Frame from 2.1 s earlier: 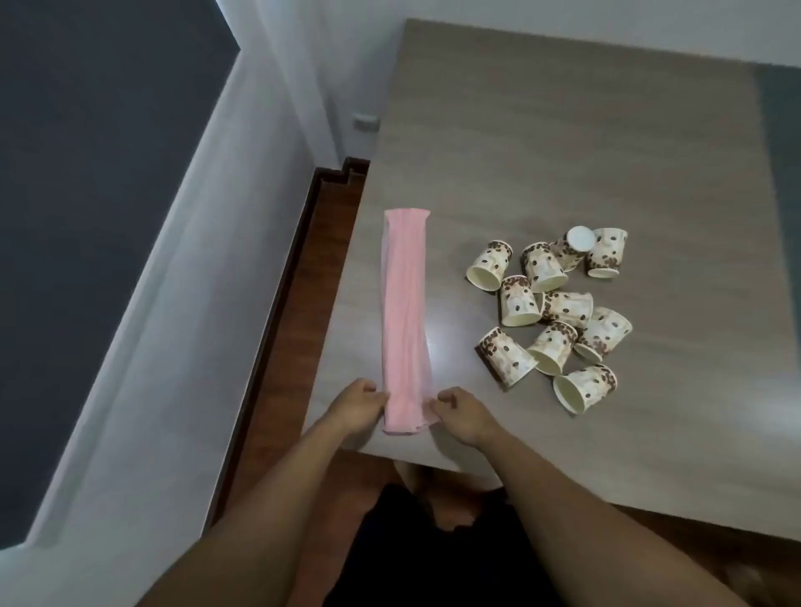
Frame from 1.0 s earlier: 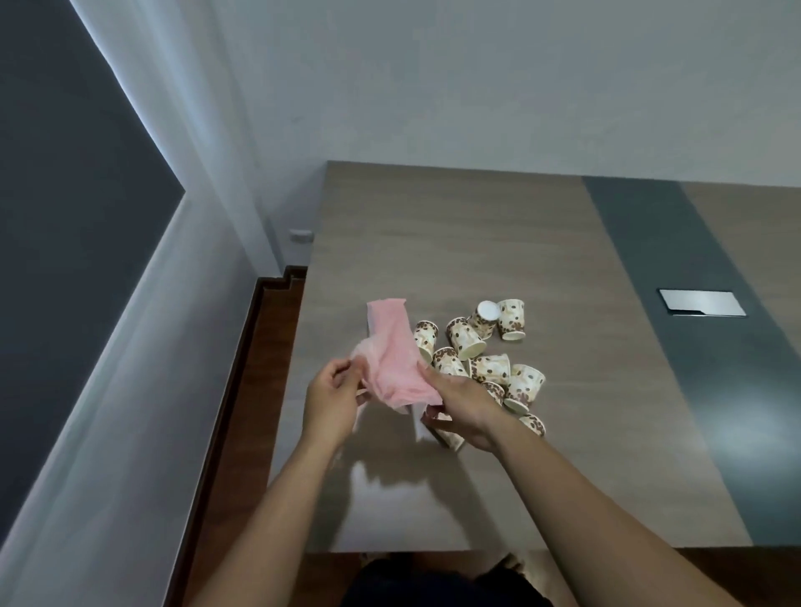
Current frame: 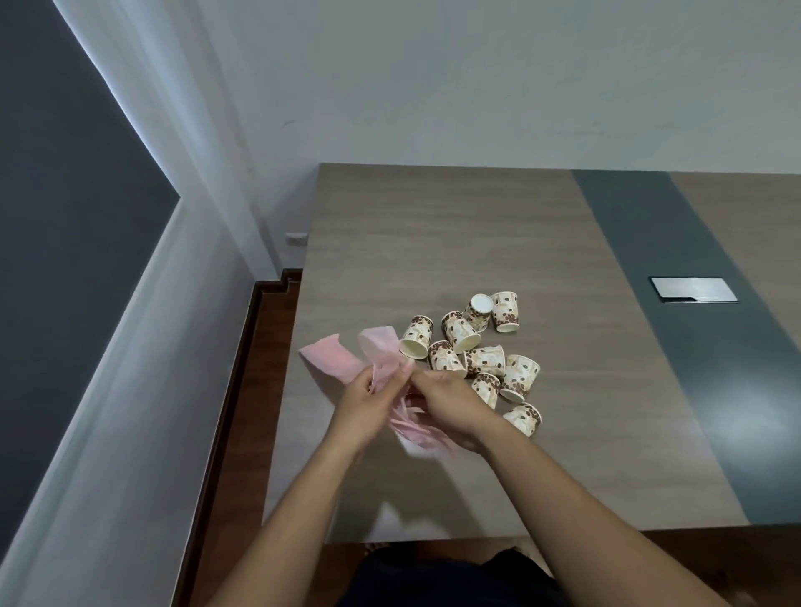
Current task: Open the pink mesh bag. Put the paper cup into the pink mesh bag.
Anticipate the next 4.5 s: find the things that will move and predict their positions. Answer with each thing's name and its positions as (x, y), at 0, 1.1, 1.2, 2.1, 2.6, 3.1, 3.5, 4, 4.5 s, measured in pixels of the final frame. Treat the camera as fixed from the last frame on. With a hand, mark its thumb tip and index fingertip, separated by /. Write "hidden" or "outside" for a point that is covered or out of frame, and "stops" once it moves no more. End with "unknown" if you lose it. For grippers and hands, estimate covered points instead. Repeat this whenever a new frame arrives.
pink mesh bag: (379, 369) (389, 422) (384, 422) (403, 387) (414, 353) (387, 404) (380, 430) (392, 408) (393, 393)
patterned paper cup: hidden (458, 406) (457, 409) (467, 326) (411, 375) (365, 415) (364, 424) (374, 414) hidden
patterned paper cup: (523, 421) (523, 421) (523, 421) (523, 421) (523, 421) (500, 430) (515, 424) (458, 381) (390, 413)
left hand: (409, 362)/(411, 374) (328, 352)/(328, 387) (324, 357)/(328, 390) (345, 319)/(349, 353) (376, 304)/(364, 342) (320, 368)/(326, 364) (324, 407)/(355, 398) (360, 375)/(379, 356) (357, 375)/(378, 357)
right hand: (404, 366)/(394, 398) (452, 414)/(460, 421) (449, 412)/(460, 418) (486, 315)/(501, 326) (382, 389)/(388, 396) (489, 409)/(512, 395) (525, 426)/(533, 412) (480, 371)/(475, 384) (403, 400)/(392, 407)

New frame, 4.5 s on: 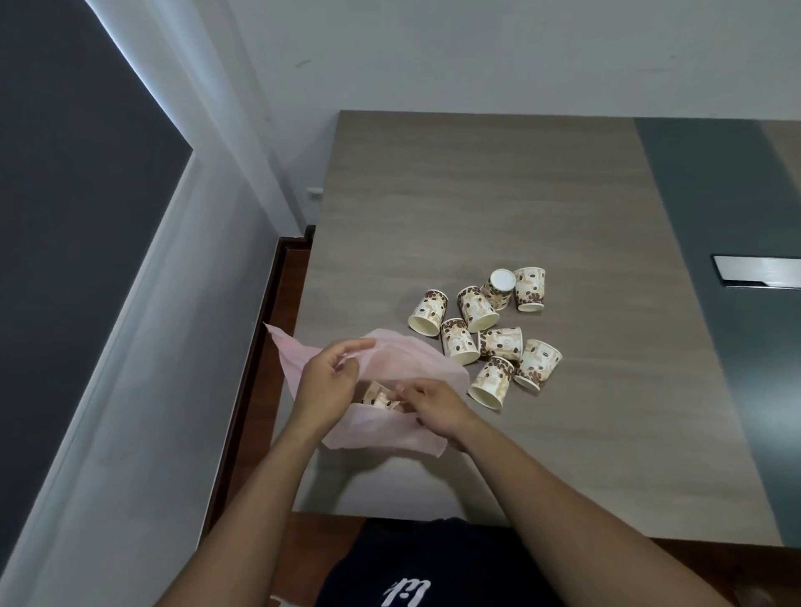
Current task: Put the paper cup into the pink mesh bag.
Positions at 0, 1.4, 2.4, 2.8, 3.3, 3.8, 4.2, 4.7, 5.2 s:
pink mesh bag: (386, 382) (364, 407) (396, 392) (401, 398) (393, 400) (403, 376) (416, 381) (414, 378) (416, 363)
patterned paper cup: (384, 399) (360, 405) (392, 394) (384, 397) (385, 397) hidden hidden hidden hidden
patterned paper cup: (492, 382) (492, 382) (492, 382) (492, 382) (472, 388) (403, 382) hidden hidden hidden
patterned paper cup: (537, 364) (537, 364) (537, 364) (537, 364) (537, 364) (537, 364) (542, 360) (522, 372) (480, 374)
left hand: (347, 361)/(371, 343) (300, 387)/(316, 356) (345, 371)/(382, 356) (351, 391)/(356, 352) (351, 388)/(366, 341) (382, 381)/(397, 333) (371, 374)/(373, 333) (361, 386)/(359, 354) (380, 383)/(395, 320)
right hand: (400, 386)/(389, 392) (416, 333)/(419, 335) (436, 377)/(439, 393) (493, 417)/(498, 393) (499, 378)/(498, 410) (399, 412)/(383, 409) (527, 373)/(529, 363) (536, 381)/(545, 368) (496, 353)/(504, 371)

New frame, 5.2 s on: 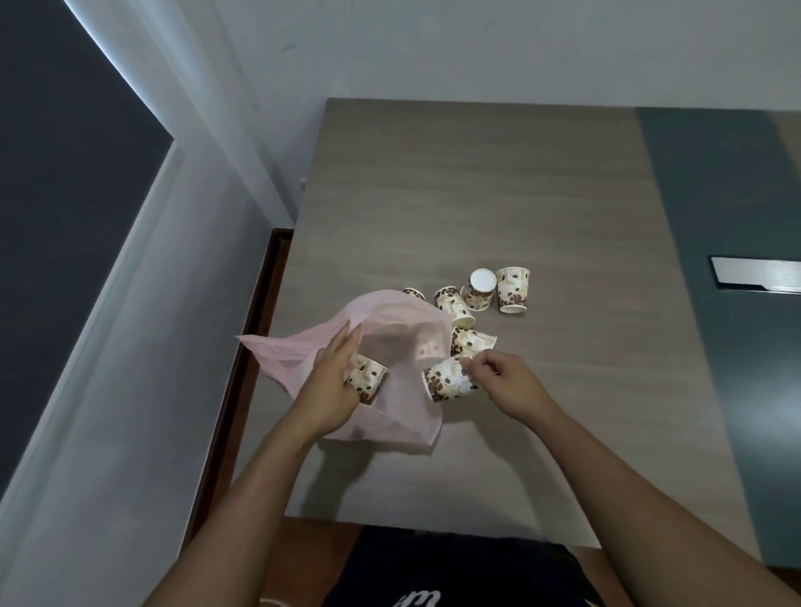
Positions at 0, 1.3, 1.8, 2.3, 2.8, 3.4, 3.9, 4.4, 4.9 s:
pink mesh bag: (378, 369) (361, 371) (356, 380) (346, 368) (351, 382) (345, 379) (349, 373) (314, 365) (300, 382)
patterned paper cup: (449, 379) (347, 387) (349, 395) hidden hidden hidden hidden hidden hidden
patterned paper cup: (429, 338) (429, 338) (431, 314) (348, 382) (332, 367) hidden hidden hidden hidden
patterned paper cup: (473, 343) (473, 343) (473, 343) (473, 343) (443, 387) (446, 395) (346, 391) hidden hidden
left hand: (339, 389)/(357, 323) (288, 391)/(308, 327) (297, 389)/(308, 333) (307, 397)/(334, 325) (300, 391)/(321, 338) (292, 385)/(313, 324) (307, 388)/(330, 322) (254, 386)/(275, 338) (232, 380)/(240, 312)
right hand: (463, 360)/(471, 379) (452, 339)/(439, 349) (462, 323)/(447, 332) (370, 383)/(358, 389) (461, 384)/(452, 396) (478, 378)/(460, 392) (367, 370)/(350, 384) (381, 385)/(383, 388) (372, 395)/(369, 404)

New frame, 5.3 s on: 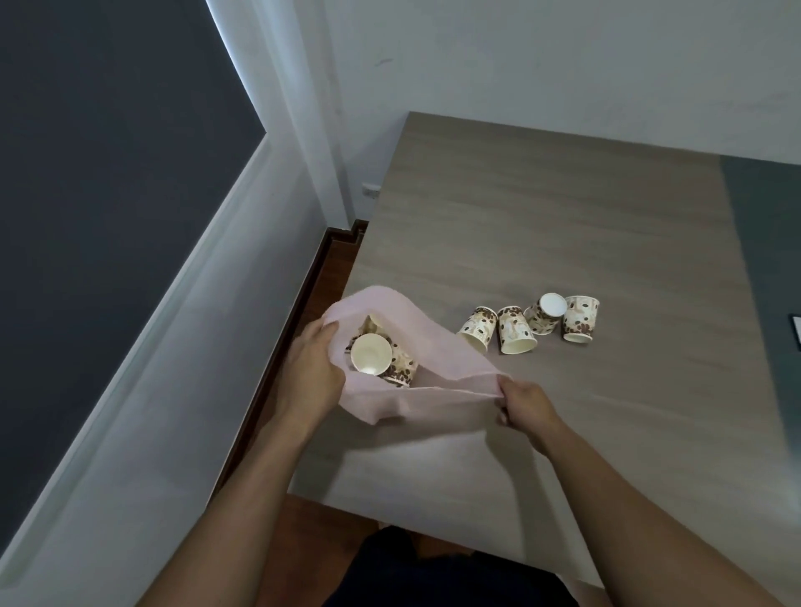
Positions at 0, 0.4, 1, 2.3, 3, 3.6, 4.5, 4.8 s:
pink mesh bag: (403, 360) (423, 386) (428, 378) (458, 373) (455, 389) (463, 355) (483, 358) (484, 358)
patterned paper cup: (516, 329) (516, 329) (516, 329) (516, 329) (470, 369) (455, 352) hidden hidden
patterned paper cup: (546, 313) (546, 313) (546, 313) (546, 313) (546, 313) (546, 313) (541, 314) (538, 328)
left hand: (319, 373)/(335, 328) (344, 370)/(373, 331) (355, 374)/(383, 329) (440, 329)/(446, 298) (418, 367)/(429, 319) (468, 340)/(470, 283) (447, 344)/(433, 313) (438, 350)/(437, 305)
right hand: (502, 378)/(497, 402) (495, 405)/(500, 410) (479, 352)/(487, 342) (525, 330)/(519, 324) (514, 346)/(503, 368) (450, 400)/(444, 399) (539, 322)/(544, 308) (545, 336)/(558, 321)

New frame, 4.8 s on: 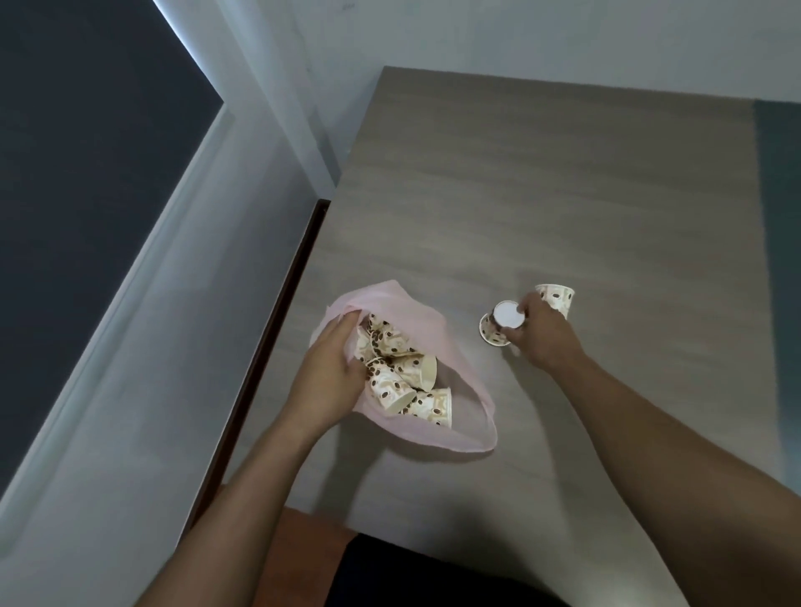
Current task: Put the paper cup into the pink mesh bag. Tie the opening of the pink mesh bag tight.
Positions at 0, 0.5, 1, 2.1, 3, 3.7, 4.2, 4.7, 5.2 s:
pink mesh bag: (407, 369) (404, 373) (389, 369) (429, 349) (426, 368) (432, 329) (419, 331) (404, 344) (400, 346)
patterned paper cup: (502, 322) (487, 324) (397, 349) hidden hidden hidden hidden hidden hidden
patterned paper cup: (556, 299) (556, 299) (556, 299) (547, 306) (424, 356) hidden hidden hidden hidden
left hand: (353, 361)/(357, 309) (351, 363)/(362, 304) (358, 360)/(373, 307) (374, 331)/(391, 281) (394, 339)/(420, 282) (305, 289)/(339, 225) (273, 242)/(290, 233) (282, 255)/(302, 232) (252, 245)/(280, 248)
right hand: (505, 333)/(521, 315) (511, 326)/(499, 330) (386, 344)/(382, 382) (531, 325)/(547, 292) (414, 328)/(408, 348) (504, 323)/(534, 342) (537, 306)/(577, 342) (540, 382)/(560, 392) (547, 391)/(568, 400)

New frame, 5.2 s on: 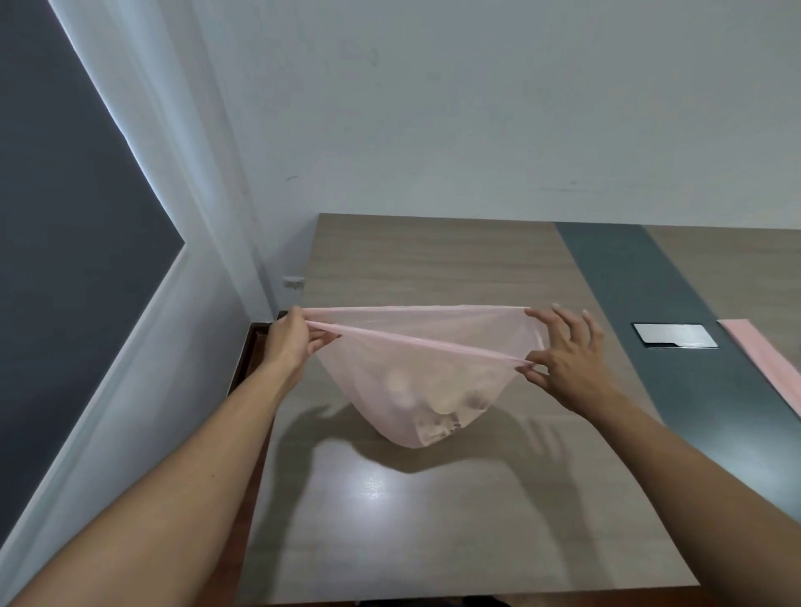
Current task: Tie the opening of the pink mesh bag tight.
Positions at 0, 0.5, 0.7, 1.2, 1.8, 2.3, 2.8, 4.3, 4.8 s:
pink mesh bag: (423, 370) (427, 389) (436, 391) (430, 364) (434, 392) (449, 378) (452, 389) (415, 427) (411, 434)
left hand: (299, 319)/(320, 319) (342, 333)/(341, 342) (346, 348)/(347, 343) (329, 299)/(352, 306) (475, 369)/(454, 311) (465, 332)/(444, 364) (362, 302)/(394, 311) (373, 333)/(384, 343) (410, 347)/(425, 352)
right hand: (523, 376)/(537, 378) (551, 377)/(560, 377) (557, 367)/(564, 373) (550, 330)/(538, 345) (487, 312)/(488, 327) (460, 325)/(468, 282) (505, 287)/(496, 318) (449, 331)/(433, 328) (413, 377)/(413, 396)

